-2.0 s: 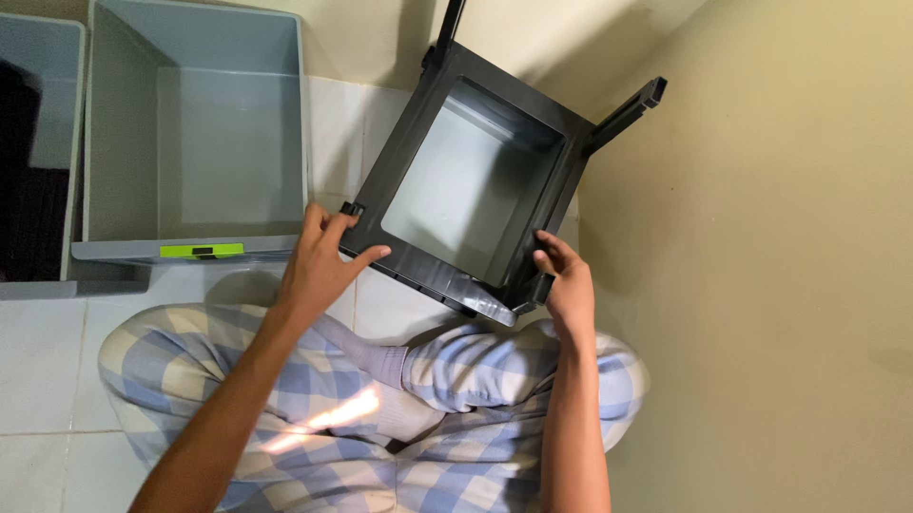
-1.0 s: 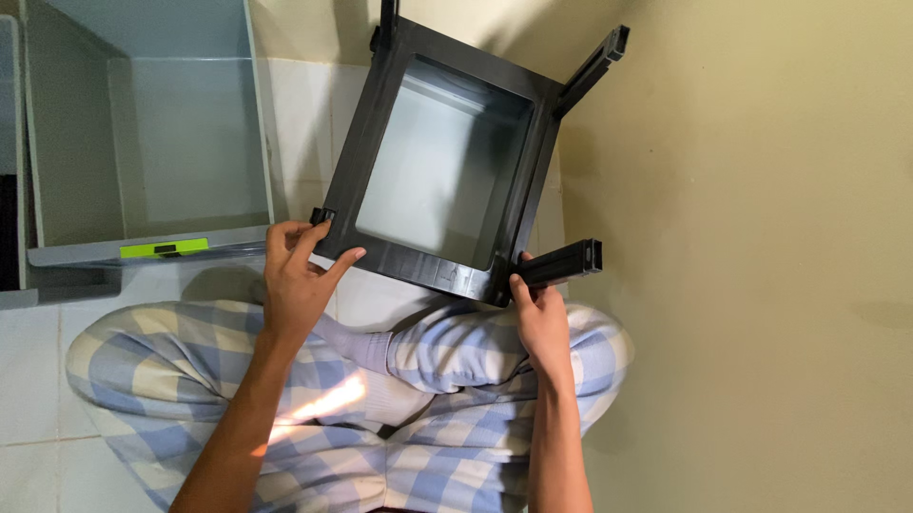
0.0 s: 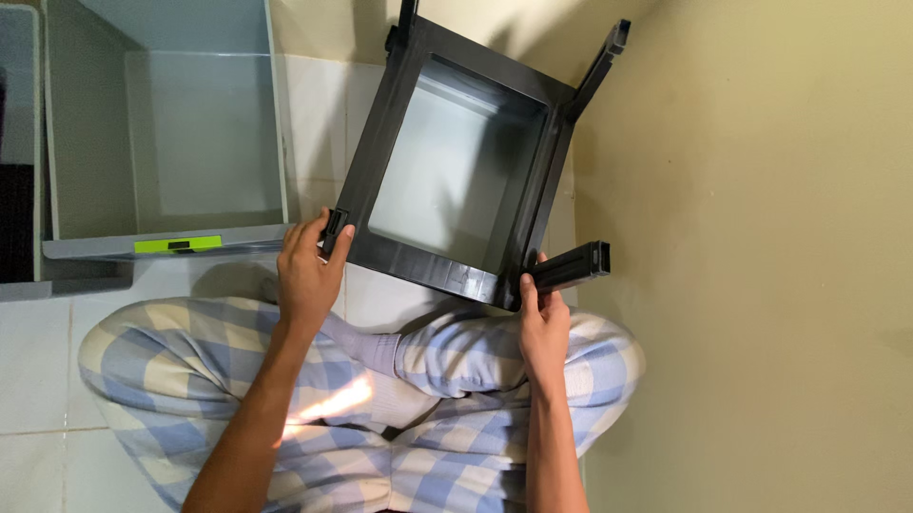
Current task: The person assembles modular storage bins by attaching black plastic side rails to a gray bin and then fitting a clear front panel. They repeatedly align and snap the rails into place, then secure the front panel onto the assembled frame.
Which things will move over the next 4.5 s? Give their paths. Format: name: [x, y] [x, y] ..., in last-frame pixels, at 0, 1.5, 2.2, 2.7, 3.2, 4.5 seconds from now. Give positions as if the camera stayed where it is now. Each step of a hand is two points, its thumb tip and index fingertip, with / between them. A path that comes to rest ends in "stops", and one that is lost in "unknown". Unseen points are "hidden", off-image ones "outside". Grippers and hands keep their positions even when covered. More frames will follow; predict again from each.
black plastic frame with upright rails and gray bin: [456, 165] [443, 155] stops
left hand: [349, 230]/[325, 211] [365, 256]/[334, 239] [365, 257]/[338, 240] [360, 256]/[346, 249] [361, 261]/[341, 242] [358, 265]/[342, 245]
right hand: [526, 278]/[539, 257] [529, 259]/[533, 266] [529, 260]/[539, 263] [533, 256]/[536, 258] [540, 251]/[542, 253] [525, 281]/[551, 267]

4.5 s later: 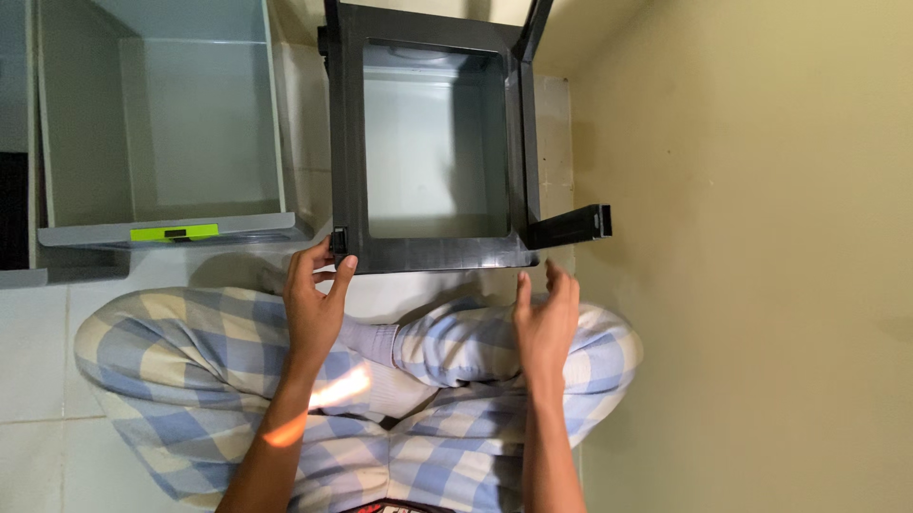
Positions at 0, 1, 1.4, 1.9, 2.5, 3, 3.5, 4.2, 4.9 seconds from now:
left hand: [352, 259]/[336, 239] [348, 266]/[339, 234] [351, 272]/[337, 236] [342, 263]/[334, 239] [337, 235]/[332, 227] [358, 104]/[318, 71] [352, 73]/[312, 32] [352, 73]/[316, 35] [380, 122]/[346, 75]
right hand: [524, 275]/[551, 261] [362, 279]/[367, 220] [364, 282]/[366, 226] [362, 283]/[368, 225] [371, 271]/[384, 228] [413, 121]/[417, 77] [387, 54]/[378, 11] [395, 51]/[394, 6] [513, 133]/[530, 107]

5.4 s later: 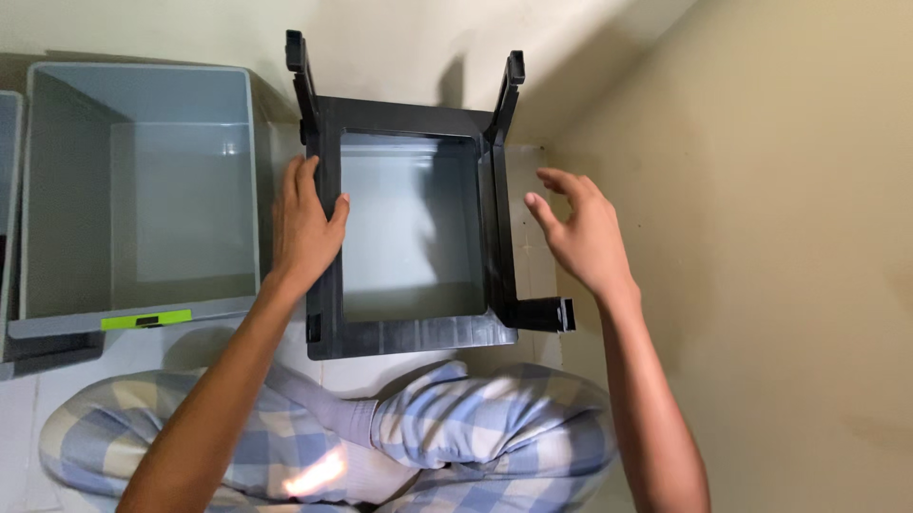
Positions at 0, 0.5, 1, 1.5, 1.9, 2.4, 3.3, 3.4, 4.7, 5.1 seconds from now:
left hand: [345, 197]/[308, 155] [340, 157]/[295, 123] [336, 157]/[297, 123] [336, 155]/[292, 126] [335, 155]/[294, 128] [335, 155]/[293, 125] [373, 304]/[348, 265] [383, 326]/[366, 291] [355, 222]/[337, 197] [352, 216]/[331, 186]
right hand: [529, 198]/[544, 174] [492, 129]/[504, 142] [499, 128]/[511, 163] [492, 133]/[503, 136] [496, 131]/[504, 140] [494, 134]/[505, 144] [573, 277]/[565, 256] [570, 316]/[567, 285] [520, 145]/[534, 129] [515, 124]/[525, 136]

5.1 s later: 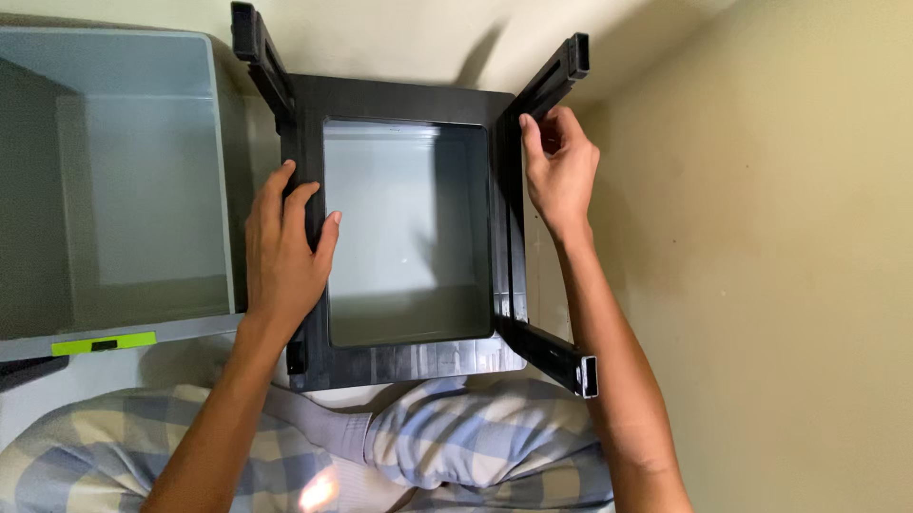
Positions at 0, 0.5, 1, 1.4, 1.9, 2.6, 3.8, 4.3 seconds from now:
left hand: [337, 220]/[313, 186] [335, 220]/[311, 188] [333, 219]/[305, 187] [331, 260]/[304, 226] [295, 393]/[273, 358] outside outside outside
right hand: [526, 118]/[538, 131] [525, 124]/[534, 129] [535, 135]/[540, 117] [565, 183]/[564, 163] [593, 431]/[606, 406] [5, 470]/outside outside outside

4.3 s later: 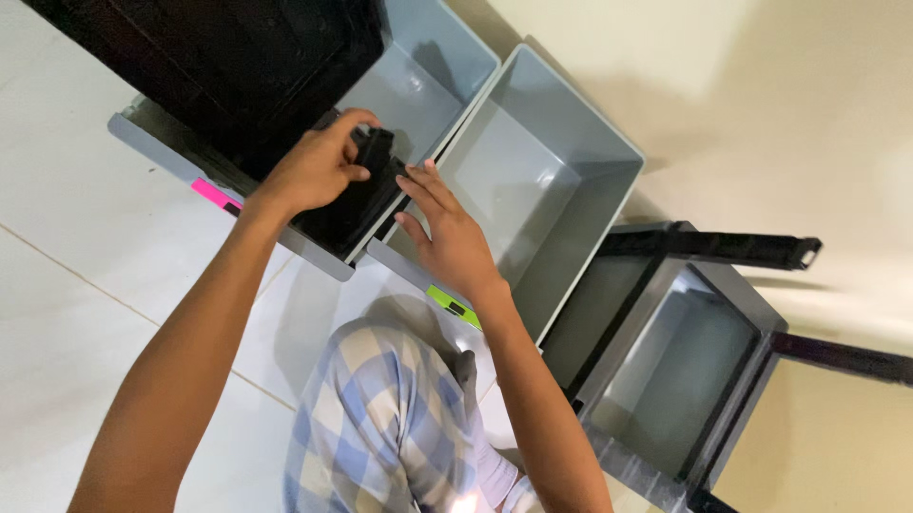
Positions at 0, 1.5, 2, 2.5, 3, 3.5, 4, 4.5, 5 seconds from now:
black plastic side rail: [371, 160] outside outside outside outside outside outside outside outside
left hand: [367, 176]/[375, 123] [664, 487]/[693, 411] [632, 491]/[661, 420] [631, 501]/[649, 421] [623, 489]/[633, 434] [634, 489]/[641, 436] [677, 476]/[695, 403] [601, 457]/[625, 404] [606, 492]/[625, 431]
right hand: [396, 220]/[399, 180] [610, 510]/[633, 468] outside/[606, 494] outside outside outside/[607, 498] [637, 488]/[660, 474] [588, 480]/[608, 457] [569, 485]/[606, 454]

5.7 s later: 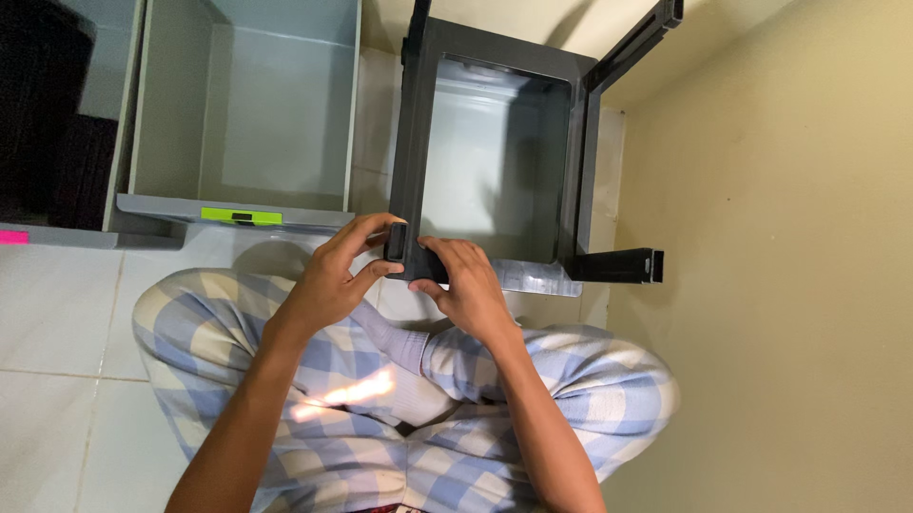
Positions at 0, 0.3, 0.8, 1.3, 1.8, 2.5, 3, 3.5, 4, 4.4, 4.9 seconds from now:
black plastic side rail: [395, 244] [397, 246] [401, 244] [396, 218] stops
left hand: [405, 269]/[399, 221] [402, 270]/[397, 224] [411, 286]/[384, 228] [397, 263]/[376, 223] [395, 259]/[372, 217] [391, 257]/[371, 218] [390, 256]/[369, 216] [390, 257]/[369, 216] [397, 256]/[358, 217] [425, 263]/[352, 236] [424, 233]/[346, 209]
right hand: [410, 291]/[423, 240] [411, 292]/[428, 242] [420, 290]/[430, 242] [507, 283]/[522, 282] [549, 273]/[562, 267] [562, 275]/[564, 273] [562, 278]/[561, 276] [575, 274]/[558, 275] [582, 267]/[566, 262] [567, 198]/[564, 203] [564, 210]/[569, 214]

